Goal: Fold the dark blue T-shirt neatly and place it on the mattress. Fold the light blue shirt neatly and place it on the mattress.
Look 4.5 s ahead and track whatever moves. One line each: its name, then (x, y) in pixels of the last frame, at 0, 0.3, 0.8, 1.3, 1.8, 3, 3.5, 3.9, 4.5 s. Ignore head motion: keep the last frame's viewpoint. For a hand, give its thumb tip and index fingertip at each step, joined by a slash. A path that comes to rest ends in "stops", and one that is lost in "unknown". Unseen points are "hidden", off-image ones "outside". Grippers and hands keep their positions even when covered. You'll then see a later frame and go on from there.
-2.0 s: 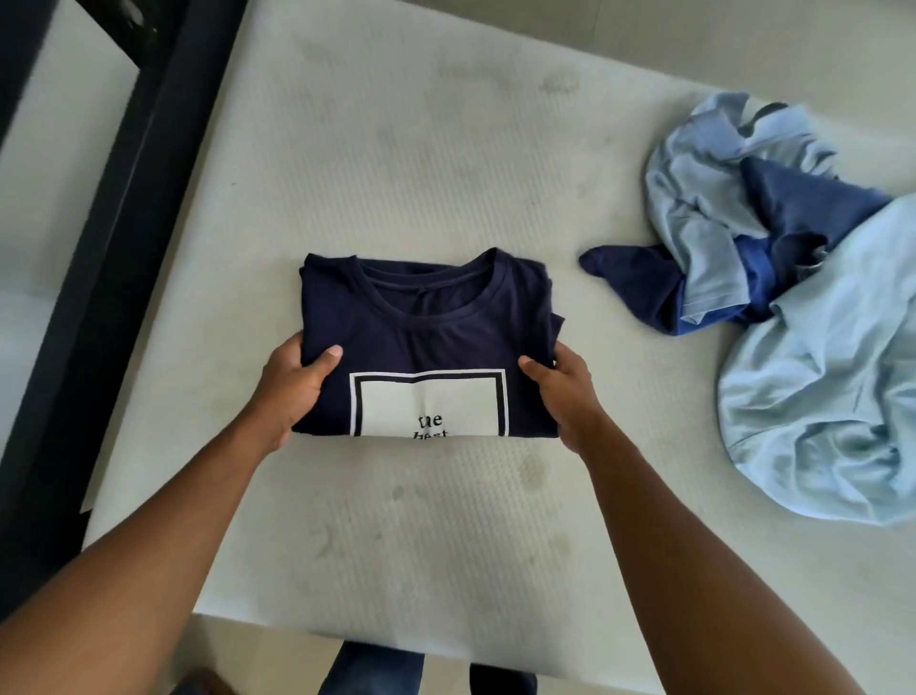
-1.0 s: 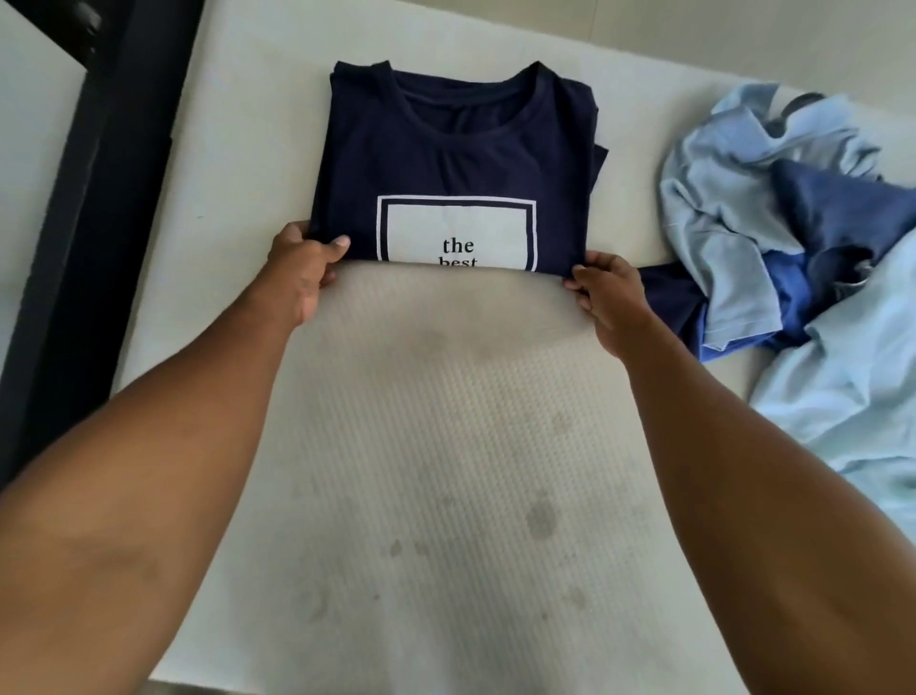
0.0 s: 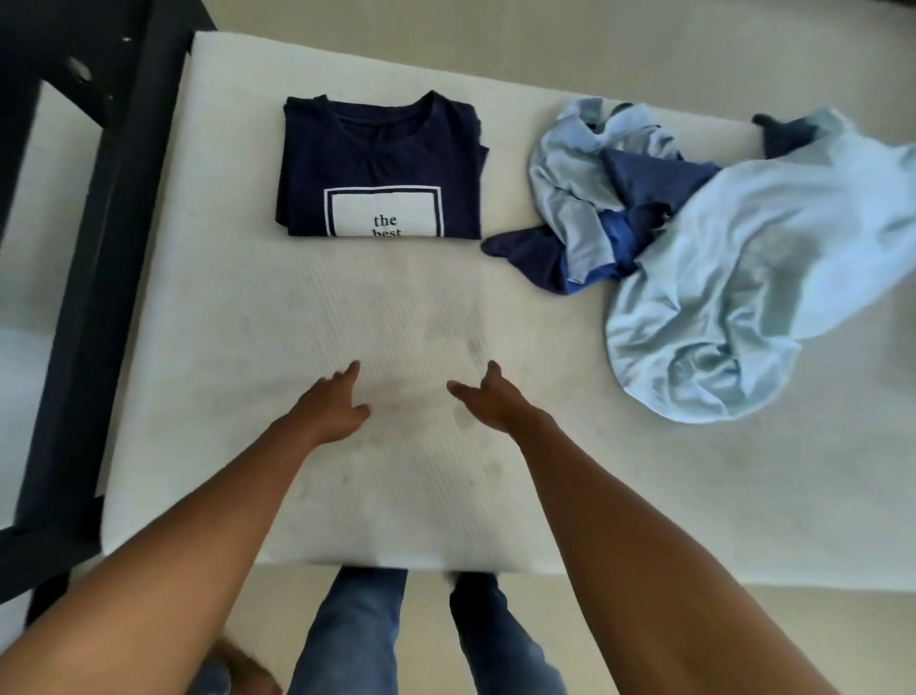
light blue collared shirt: (759, 258) (759, 258) (759, 258) (759, 258) (759, 258) (785, 253) outside outside outside
left hand: (372, 408)/(354, 362) (417, 470)/(400, 412) (569, 574)/(555, 471) outside outside (811, 410)/(774, 375) outside outside unknown
right hand: (454, 387)/(498, 364) (556, 480)/(599, 435) (784, 661)/(826, 565) outside outside (793, 362)/(783, 345) outside outside unknown

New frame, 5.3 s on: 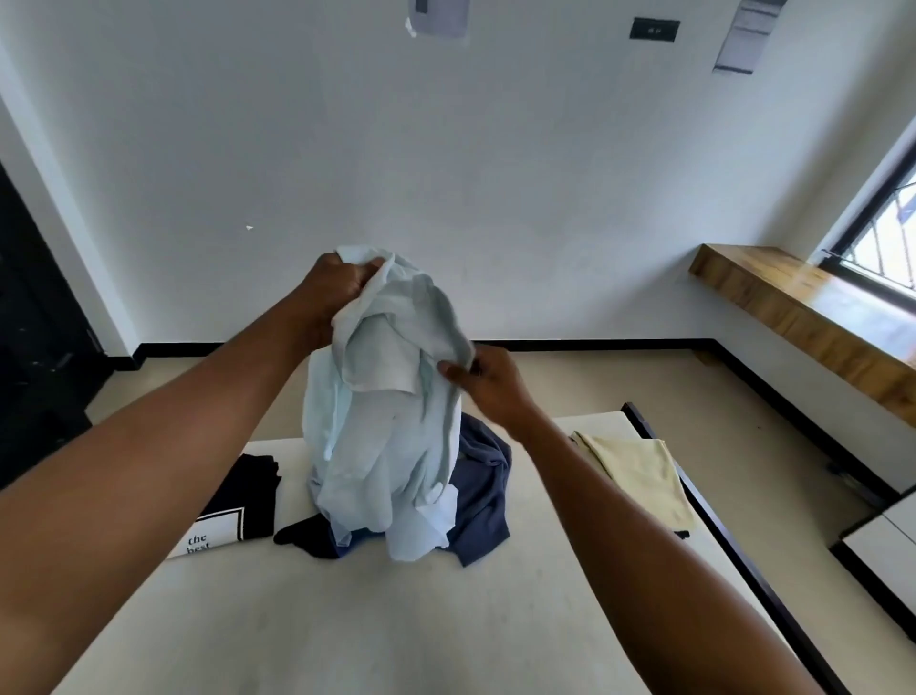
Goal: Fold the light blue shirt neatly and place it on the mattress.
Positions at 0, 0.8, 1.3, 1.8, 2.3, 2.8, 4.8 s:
light blue collared shirt: (386, 408) (397, 462) (388, 447) (388, 417) (394, 406) (381, 413) (367, 402)
left hand: (389, 263)/(397, 265) (410, 291)/(400, 305) (323, 302)/(322, 308) (319, 287)/(282, 300) (336, 317)/(320, 320) (332, 305)/(326, 319) (336, 211)/(352, 225)
right hand: (437, 366)/(457, 381) (442, 308)/(429, 316) (462, 269)/(479, 291) (452, 274)/(472, 296) (456, 259)/(470, 277) (465, 281)/(471, 283) (390, 363)/(401, 368)

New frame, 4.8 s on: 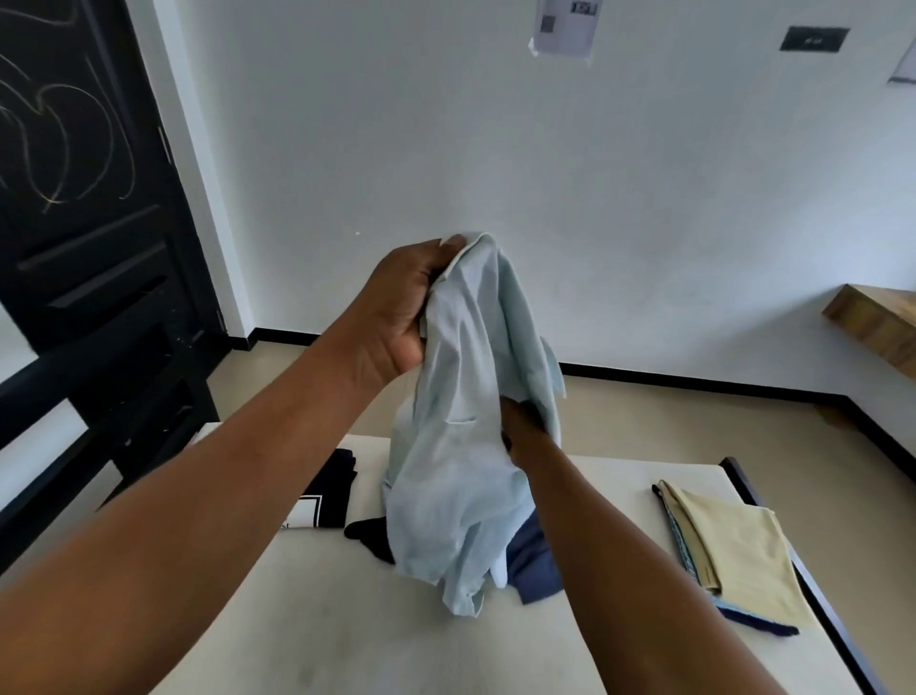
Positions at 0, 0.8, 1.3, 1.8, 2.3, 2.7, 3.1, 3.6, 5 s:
light blue collared shirt: (461, 430) (462, 454) (447, 458) (431, 453) (437, 476) (432, 490) (448, 498) (422, 477) (430, 522)
left hand: (469, 245)/(483, 260) (409, 286)/(417, 291) (339, 341)/(344, 345) (382, 355)/(377, 370) (442, 347)/(444, 350) (422, 361)/(424, 369) (461, 362)/(467, 358) (416, 312)/(402, 322) (439, 418)/(435, 389)
right hand: (485, 391)/(495, 396) (452, 381)/(461, 409) (548, 350)/(569, 371) (503, 353)/(484, 347) (467, 336)/(491, 354) (480, 334)/(516, 360) (450, 353)/(479, 363) (472, 324)/(498, 355) (501, 393)/(489, 384)

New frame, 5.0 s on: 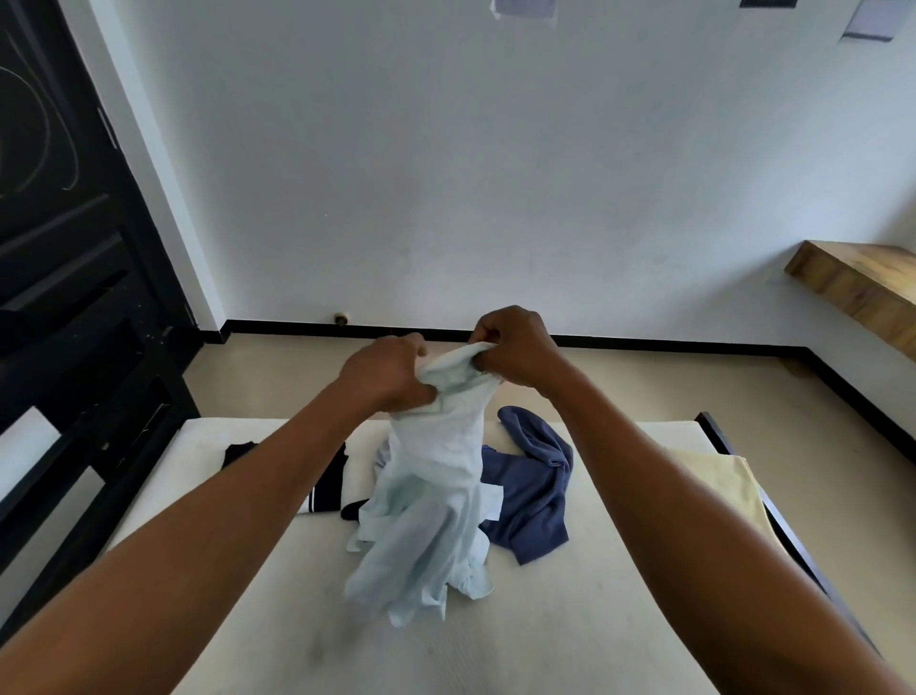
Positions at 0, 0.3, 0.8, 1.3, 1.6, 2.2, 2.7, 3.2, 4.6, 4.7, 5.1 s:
light blue collared shirt: (429, 494) (431, 493) (420, 495) (425, 514) (413, 497) (420, 480) (431, 477) (437, 489) (421, 502) stops
left hand: (430, 394)/(423, 366) (429, 364)/(412, 367) (431, 337)/(417, 364) (437, 365)/(431, 385) (435, 310)/(419, 354) (416, 358)/(410, 374) (435, 341)/(428, 358) (440, 347)/(447, 350) (420, 330)/(383, 335) (410, 331)/(375, 340) (424, 340)/(396, 351)
right hand: (489, 364)/(477, 357) (490, 378)/(485, 361) (432, 387)/(423, 399) (438, 421)/(436, 408) (430, 369)/(423, 373) (476, 280)/(462, 285) (485, 289)/(475, 298) (482, 324)/(469, 299) (436, 326)/(477, 347) (451, 339)/(474, 349) (427, 324)/(443, 333)

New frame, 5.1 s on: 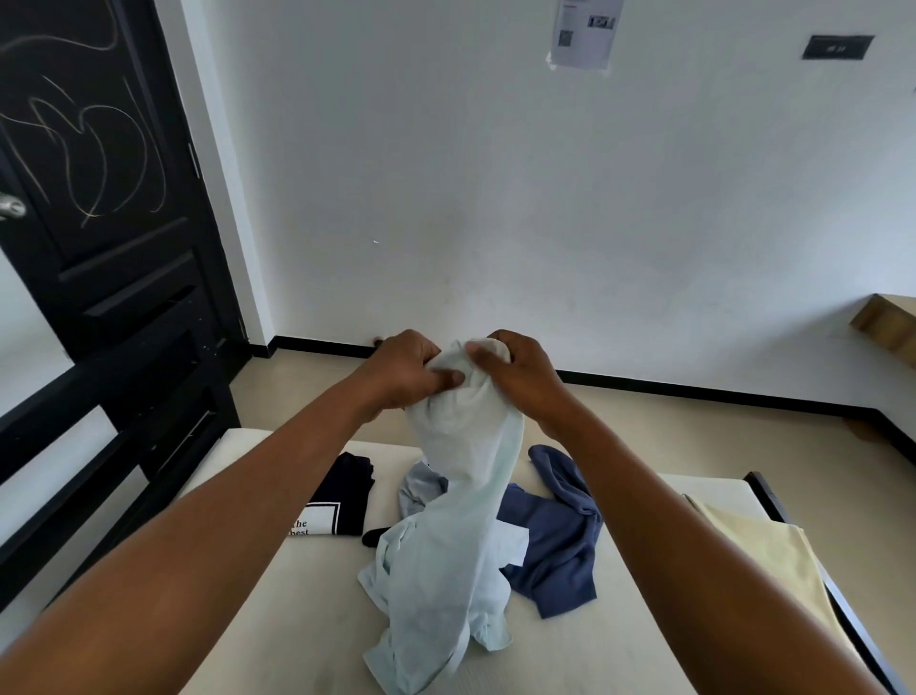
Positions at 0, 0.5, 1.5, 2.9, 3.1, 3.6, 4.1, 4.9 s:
light blue collared shirt: (451, 537) (441, 541) (431, 534) (454, 532) (457, 528) (458, 533) (455, 546) (459, 534)
left hand: (461, 375)/(433, 383) (455, 354)/(425, 386) (450, 304)/(448, 359) (488, 356)/(482, 357) (468, 338)/(464, 353) (475, 339)/(459, 352) (482, 389)/(484, 375) (442, 338)/(429, 357)
right hand: (466, 359)/(480, 369) (468, 378)/(468, 393) (472, 391)/(483, 400) (490, 313)/(495, 349) (490, 367)/(498, 352) (506, 366)/(485, 374) (484, 380)/(469, 392) (502, 343)/(500, 378)

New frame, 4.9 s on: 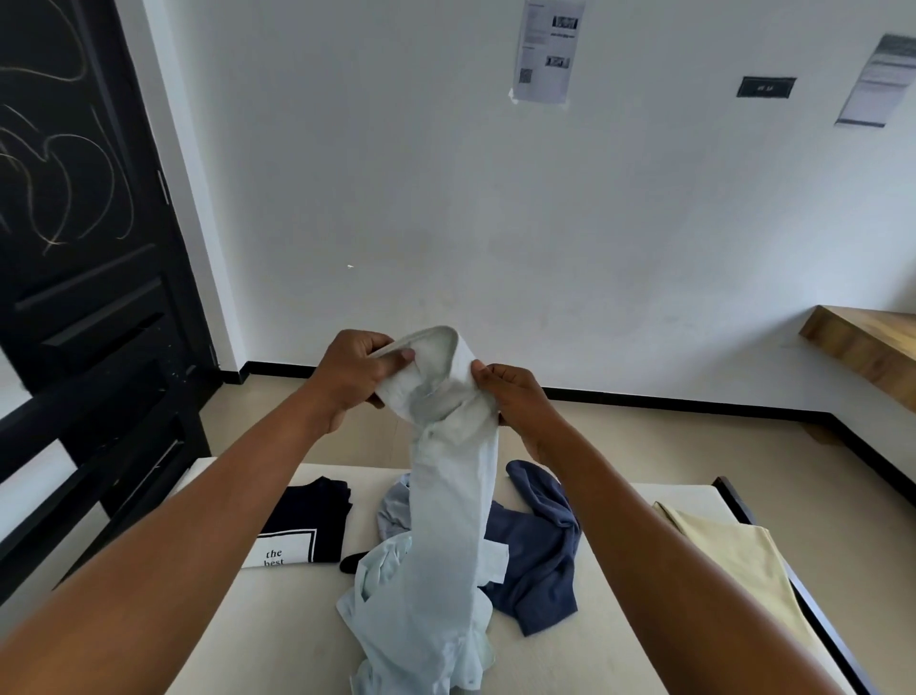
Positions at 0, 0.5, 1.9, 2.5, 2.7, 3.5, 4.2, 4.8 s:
light blue collared shirt: (434, 545) (434, 545) (442, 543) (448, 542) (451, 513) (460, 479) (441, 504) (471, 462)
left hand: (413, 355)/(401, 374) (420, 343)/(417, 359) (472, 407)/(465, 390) (475, 496)/(457, 476) (473, 439)/(463, 435) (418, 337)/(412, 357) (439, 381)/(433, 384) (369, 331)/(361, 349)
right hand: (470, 358)/(470, 392) (456, 402)/(469, 394) (492, 328)/(503, 337) (509, 352)/(499, 353) (498, 404)/(505, 390) (513, 318)/(516, 333) (538, 341)/(512, 321) (554, 328)/(559, 337)

